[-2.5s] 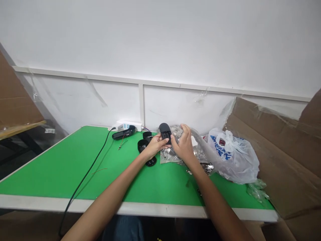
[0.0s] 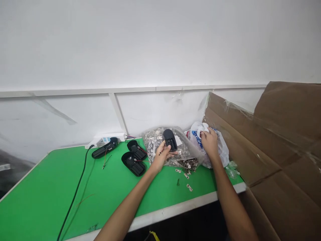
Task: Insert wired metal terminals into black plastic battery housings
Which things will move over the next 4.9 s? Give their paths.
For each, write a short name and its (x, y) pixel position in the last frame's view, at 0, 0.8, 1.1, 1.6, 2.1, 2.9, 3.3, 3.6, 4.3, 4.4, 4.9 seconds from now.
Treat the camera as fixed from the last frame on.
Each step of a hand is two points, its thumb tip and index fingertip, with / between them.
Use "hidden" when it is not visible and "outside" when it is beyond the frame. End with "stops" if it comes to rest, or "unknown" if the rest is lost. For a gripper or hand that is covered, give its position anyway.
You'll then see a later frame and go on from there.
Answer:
black plastic battery housing: (170, 140) (161, 138) (162, 139) (161, 137) (161, 139) (165, 140) stops
left hand: (172, 146)/(171, 140) (161, 139)/(161, 137) (161, 138)/(160, 136) (158, 138)/(161, 136) (160, 140)/(160, 138) (163, 138)/(168, 146) (159, 138)/(166, 144) (159, 138)/(165, 143) (162, 139)/(164, 143) stops
right hand: (204, 134)/(201, 134) (172, 135)/(172, 133) (171, 136)/(171, 136) (167, 138)/(166, 136) (167, 138)/(166, 137) (166, 140)/(165, 137) (166, 139)/(164, 138) (168, 140)/(166, 140) (168, 141)/(167, 143) stops

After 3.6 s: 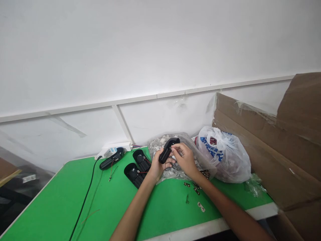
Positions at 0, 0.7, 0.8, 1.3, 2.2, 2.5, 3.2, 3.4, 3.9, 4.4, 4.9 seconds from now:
left hand: (164, 147)/(171, 152) (167, 149)/(169, 152) (166, 148)/(169, 151) (167, 149)/(169, 151) (164, 147)/(169, 151) (166, 148)/(169, 151) (170, 150)/(168, 148) stops

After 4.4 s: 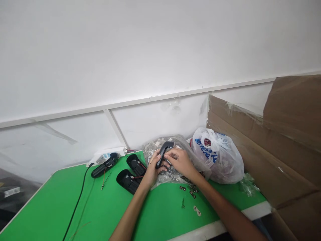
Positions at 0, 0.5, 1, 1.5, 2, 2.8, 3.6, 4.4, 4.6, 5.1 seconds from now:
black plastic battery housing: (164, 151) (164, 153) (160, 154) (163, 155) (164, 156) (165, 157) hidden (165, 159) stops
left hand: (162, 154)/(164, 150) (162, 155)/(165, 152) (156, 152)/(165, 159) (159, 153)/(167, 158) (160, 153)/(166, 156) (161, 153)/(167, 158) unknown
right hand: (167, 155)/(165, 159) (164, 157)/(166, 156) (168, 150)/(166, 150) (166, 154)/(164, 155) (167, 155)/(165, 157) (166, 156)/(165, 160) stops

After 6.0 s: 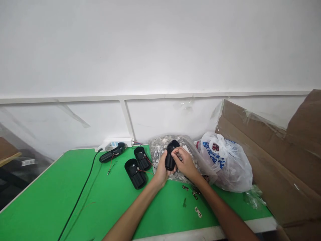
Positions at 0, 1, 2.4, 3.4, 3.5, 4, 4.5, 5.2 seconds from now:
black plastic battery housing: (171, 155) (174, 146) (167, 152) (186, 160) (188, 160) (189, 158) (191, 167) (189, 165)
red wire with metal terminal: (173, 154) hidden hidden (173, 162) (173, 158) (182, 163) (178, 168) (177, 167)
left hand: (168, 148)/(172, 158) (176, 159)/(170, 143) (172, 153)/(168, 144) (171, 176)/(167, 150) (177, 187)/(169, 160) (190, 166)/(188, 162) (195, 174)/(191, 173) (193, 171)/(192, 171)
right hand: (173, 154)/(172, 155) (178, 149)/(178, 149) (176, 151)/(173, 151) (193, 148)/(178, 148) (195, 147)/(179, 147) (196, 151)/(184, 146) (200, 153)/(182, 149) (193, 156)/(183, 150)

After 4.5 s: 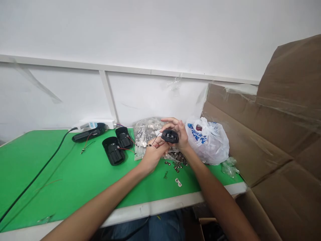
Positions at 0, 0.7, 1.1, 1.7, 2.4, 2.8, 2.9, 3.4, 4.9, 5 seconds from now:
red wire with metal terminal: (157, 138) (156, 137) (155, 143) (153, 139) (153, 140) (152, 141) (151, 142) (152, 143) (162, 140) hidden
left hand: (174, 141)/(171, 145) (172, 139)/(172, 143) (174, 140)/(170, 145) (173, 141)/(168, 144) (174, 142)/(168, 145) (174, 142)/(168, 145) (174, 141)/(168, 145) (173, 141)/(169, 142) (169, 140)/(167, 128) (169, 141)/(168, 131)
right hand: (179, 119)/(162, 121) (172, 123)/(164, 122) (169, 126)/(166, 120) (169, 126)/(167, 123) (169, 127)/(167, 125) (169, 127)/(167, 126) (169, 128)/(167, 126) (169, 127)/(167, 126) (175, 119)/(166, 121) (171, 121)/(164, 122)

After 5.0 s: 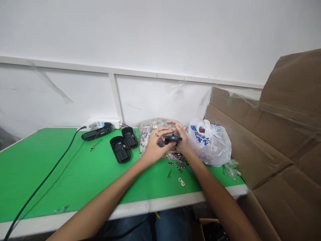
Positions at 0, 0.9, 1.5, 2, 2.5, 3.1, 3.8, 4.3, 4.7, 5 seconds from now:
black plastic battery housing: (173, 139) (172, 137) (175, 134) (169, 124) (164, 126) (162, 129) (155, 122) (154, 122) (158, 123) (158, 123)
small metal contact plate: hidden hidden hidden hidden hidden hidden (167, 129) (160, 131) stops
left hand: (174, 142)/(173, 132) (165, 142)/(174, 129) (164, 129)/(159, 140) (162, 125)/(162, 130) (162, 131)/(161, 124) (164, 134)/(158, 129) (159, 131)/(154, 123) (158, 132)/(149, 125) (163, 135)/(154, 127) (162, 136)/(155, 129)
right hand: (177, 123)/(169, 123) (178, 124)/(173, 121) (179, 127)/(179, 120) (176, 128)/(177, 120) (174, 163)/(170, 161) (171, 165)/(166, 162) (168, 132)/(165, 130) (158, 130)/(162, 131) stops

